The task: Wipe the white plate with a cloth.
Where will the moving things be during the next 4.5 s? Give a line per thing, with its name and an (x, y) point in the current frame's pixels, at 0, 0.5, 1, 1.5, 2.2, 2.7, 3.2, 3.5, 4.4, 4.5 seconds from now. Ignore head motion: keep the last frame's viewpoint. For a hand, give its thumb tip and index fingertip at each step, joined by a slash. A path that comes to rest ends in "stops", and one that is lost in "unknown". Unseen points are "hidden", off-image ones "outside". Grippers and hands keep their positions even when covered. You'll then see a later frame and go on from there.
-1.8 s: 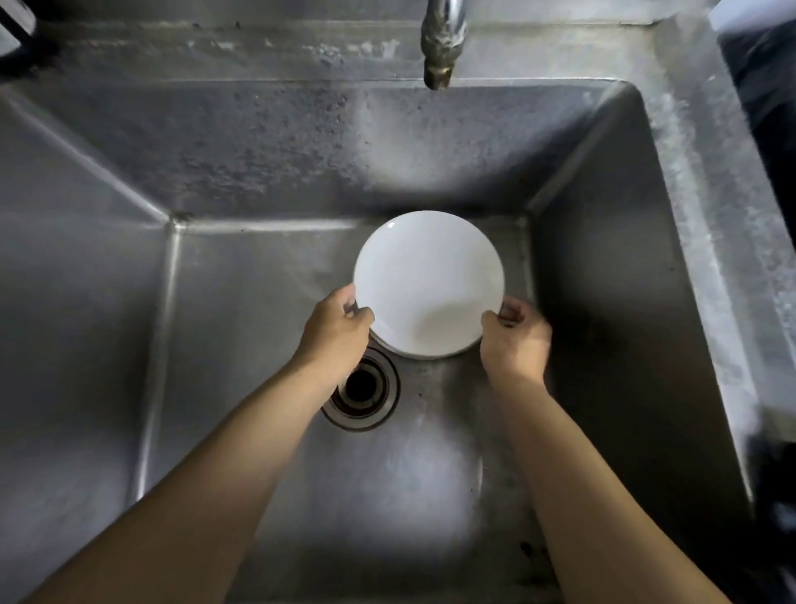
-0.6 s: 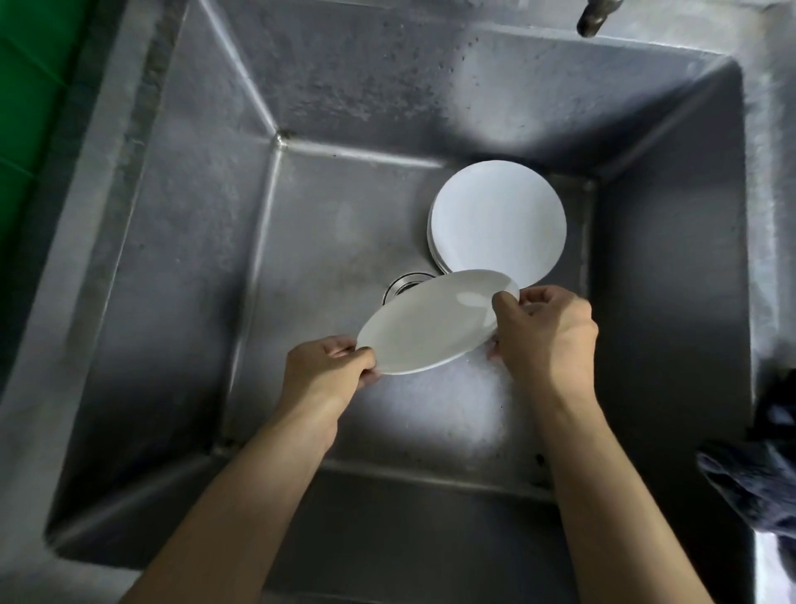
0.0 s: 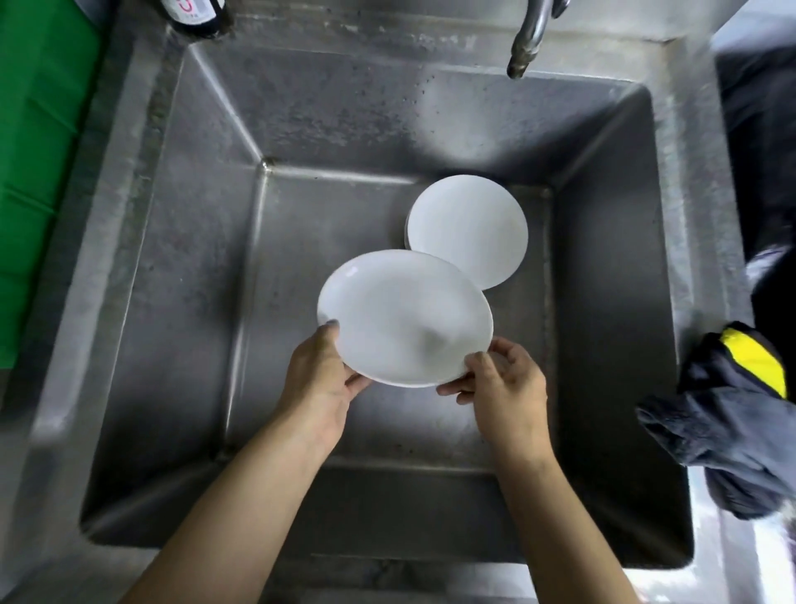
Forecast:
white plate: (404, 318) (446, 334) (490, 382) (499, 420) (482, 432) (519, 468) outside outside hidden hidden
gray and yellow cloth: (731, 417) (731, 417) (728, 389) (685, 373) (694, 368) (644, 343) (563, 351) (535, 295) (604, 261) (551, 266)
left hand: (334, 318)/(347, 317) (340, 296)/(376, 304) (420, 362)/(415, 348) (410, 411)/(445, 406) (386, 399)/(420, 405) (403, 433)/(462, 291) (363, 563)/(517, 353) unknown
right hand: (479, 359)/(481, 343) (516, 436)/(534, 415) (745, 443)/(792, 403) (687, 439)/(745, 381) (701, 407)/(783, 429) (762, 467)/outside (591, 466)/(691, 346) (611, 442)/(746, 237) unknown

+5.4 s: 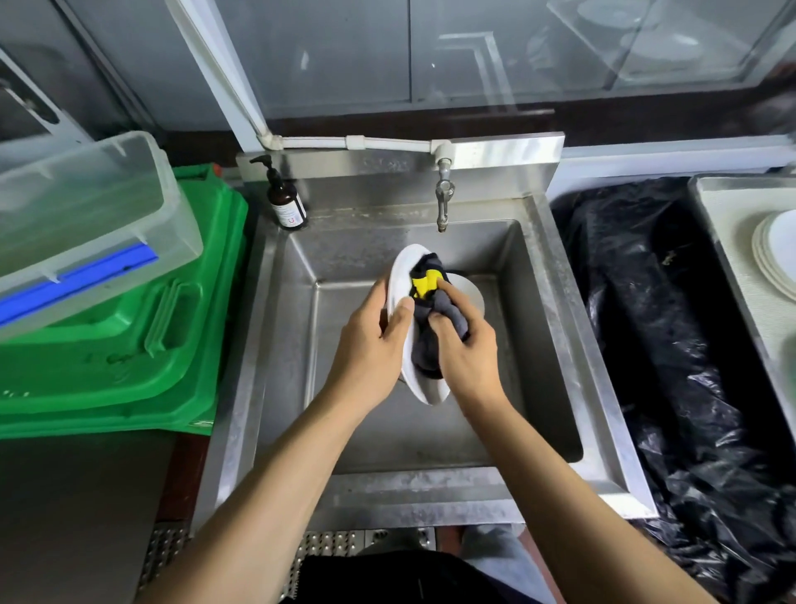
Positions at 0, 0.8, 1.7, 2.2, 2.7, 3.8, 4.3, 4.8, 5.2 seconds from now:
white plate: (417, 324) (411, 308) (401, 304) (395, 299) (394, 301) (394, 304) (410, 295) (410, 285) (445, 295)
gray and yellow cloth: (435, 313) (416, 359) (401, 325) (395, 312) (396, 318) (444, 315) (411, 338) (439, 327) (497, 351)
left hand: (404, 297)/(408, 286) (375, 275)/(385, 273) (366, 264)/(378, 270) (362, 261)/(371, 261) (358, 261)/(366, 256) (349, 266)/(360, 257) (365, 262)/(371, 285) (395, 243)/(404, 256) (388, 288)/(388, 314)
right hand: (430, 319)/(429, 284) (423, 378)/(414, 338) (402, 339)/(390, 298) (393, 327)/(384, 288) (394, 329)/(388, 291) (443, 325)/(439, 295) (387, 379)/(410, 320) (427, 336)/(433, 305) (472, 314)/(479, 308)

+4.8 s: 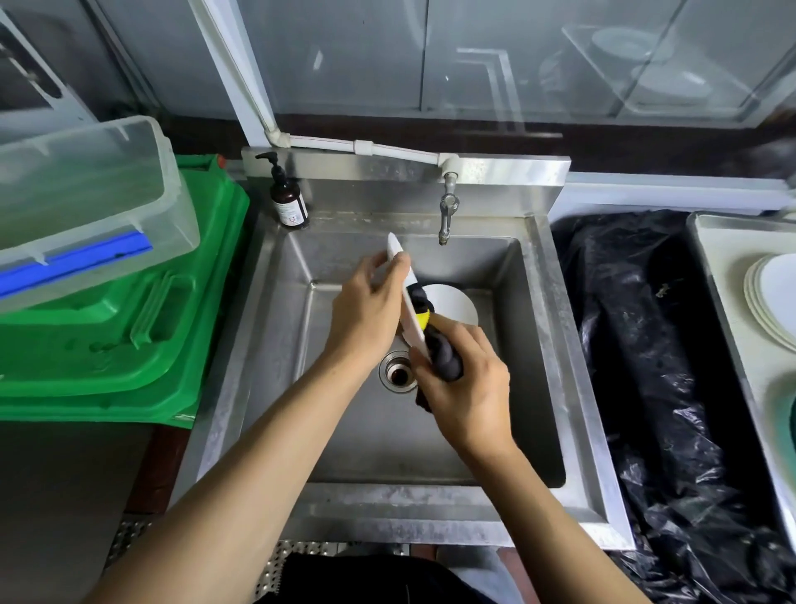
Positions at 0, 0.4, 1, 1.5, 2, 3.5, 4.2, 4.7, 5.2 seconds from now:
white plate: (408, 299) (442, 311) (436, 315) (425, 337) (422, 358) (396, 303) (404, 317) (410, 322) (403, 328)
gray and yellow cloth: (434, 344) (489, 371) (492, 391) (502, 332) (449, 290) (404, 321) (438, 325) (429, 296) (415, 263)
left hand: (397, 256)/(404, 269) (385, 299)/(382, 324) (376, 279)/(397, 283) (391, 287)/(403, 292) (419, 297)/(411, 324) (371, 276)/(385, 279) (380, 279)/(393, 285) (395, 280)/(411, 290) (399, 287)/(409, 302)
right hand: (421, 352)/(429, 322) (468, 333)/(475, 328) (481, 341)/(469, 340) (495, 329)/(502, 303) (453, 302)/(448, 264) (398, 341)/(397, 300) (437, 337)/(439, 307) (422, 318)/(422, 280) (428, 293)/(414, 260)

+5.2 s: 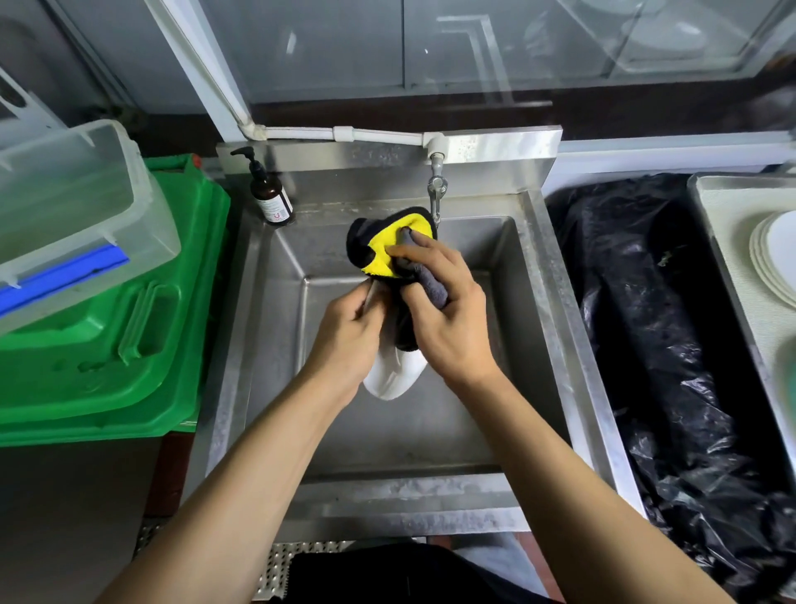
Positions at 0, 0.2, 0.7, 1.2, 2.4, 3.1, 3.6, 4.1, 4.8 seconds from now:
white plate: (396, 326) (396, 322) (394, 298) (397, 295) (393, 310) (438, 349) (433, 324) (417, 323) (507, 335)
gray and yellow cloth: (398, 262) (417, 266) (440, 339) (397, 341) (426, 349) (578, 373) (587, 400) stops
left hand: (388, 283)/(400, 298) (392, 278)/(387, 308) (369, 256)/(381, 264) (370, 260)/(386, 276) (374, 273)/(384, 282) (418, 306)/(429, 309) (456, 342)/(463, 325) (449, 361)/(442, 335) (438, 312)/(435, 276)
right hand: (418, 288)/(401, 254) (437, 269)/(419, 240) (450, 334)/(445, 312) (397, 372)/(386, 329) (434, 362)/(427, 330) (556, 403)/(587, 372) (494, 286)/(485, 319) (493, 329)/(487, 335) (609, 354)/(601, 351)

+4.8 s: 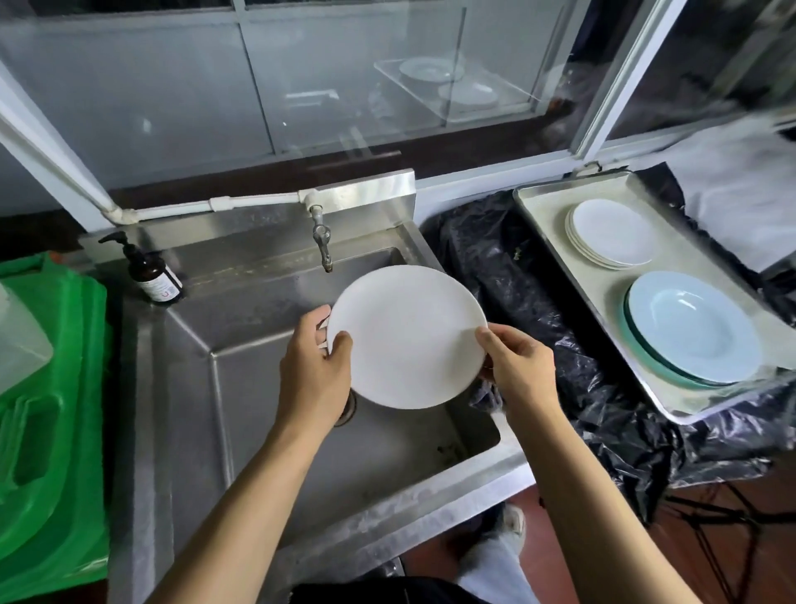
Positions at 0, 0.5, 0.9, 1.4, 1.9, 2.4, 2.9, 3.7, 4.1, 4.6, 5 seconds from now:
white plate: (407, 336) (520, 294) (593, 278) (624, 252) (617, 233) stops
left hand: (345, 333)/(334, 303) (478, 271)/(479, 273) (553, 255)/(579, 247) (601, 225)/(606, 236) (613, 212)/(598, 228) (603, 221)/(592, 220) (617, 223)/(616, 220) (530, 287)/(541, 275) (441, 324)/(454, 314) (340, 382)/(354, 371) (318, 393)/(330, 379)
right hand: (486, 329)/(480, 329) (592, 291)/(590, 288) (664, 280)/(660, 269) (684, 252)/(679, 242) (668, 232)/(665, 240) (663, 236)/(660, 243) (662, 235)/(653, 225) (571, 271)/(561, 257) (493, 310)/(480, 297) (413, 368)/(403, 361) (390, 373)/(382, 368)

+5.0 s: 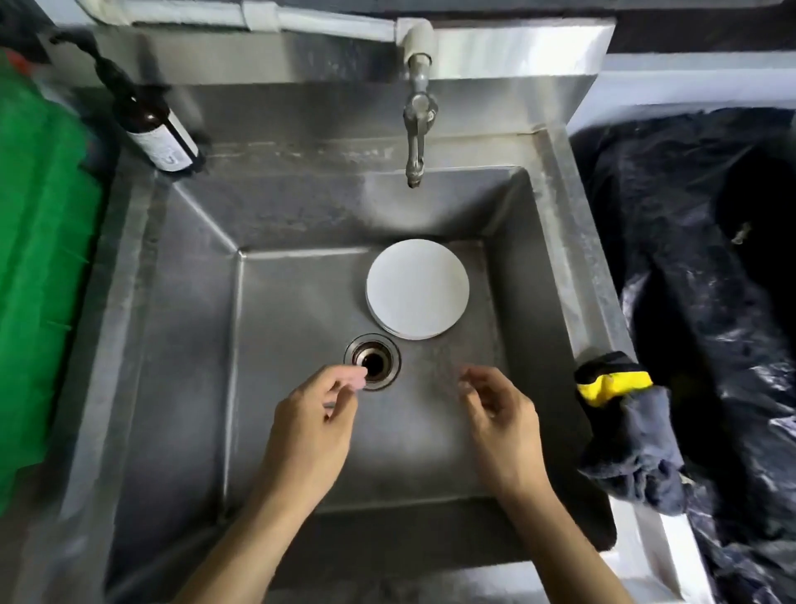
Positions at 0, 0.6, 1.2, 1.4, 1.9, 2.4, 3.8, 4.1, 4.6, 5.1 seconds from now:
gray and yellow cloth: (629, 431) (629, 431) (629, 431) (629, 431) (629, 431) (629, 431) (609, 395) (646, 382) (515, 348) (275, 376)
white plate: (418, 288) (418, 288) (415, 285) (407, 283) (380, 350) (378, 373) (436, 401) (445, 411) (465, 458) (278, 533)
left hand: (348, 388)/(370, 373) (370, 305)/(368, 284) (380, 302)/(371, 285) (363, 309)/(360, 287) (335, 396)/(332, 382) (324, 415)/(324, 405) (385, 480)/(403, 418) (391, 494)/(396, 423) (379, 578)/(393, 389) outside/(224, 418)
right hand: (464, 383)/(455, 374) (469, 307)/(469, 295) (462, 300)/(466, 292) (458, 299)/(462, 290) (425, 316)/(433, 313) (426, 349)/(422, 353) (594, 442)/(636, 392) (646, 424)/(676, 377) (514, 369)/(535, 305) (252, 419)/(256, 339)

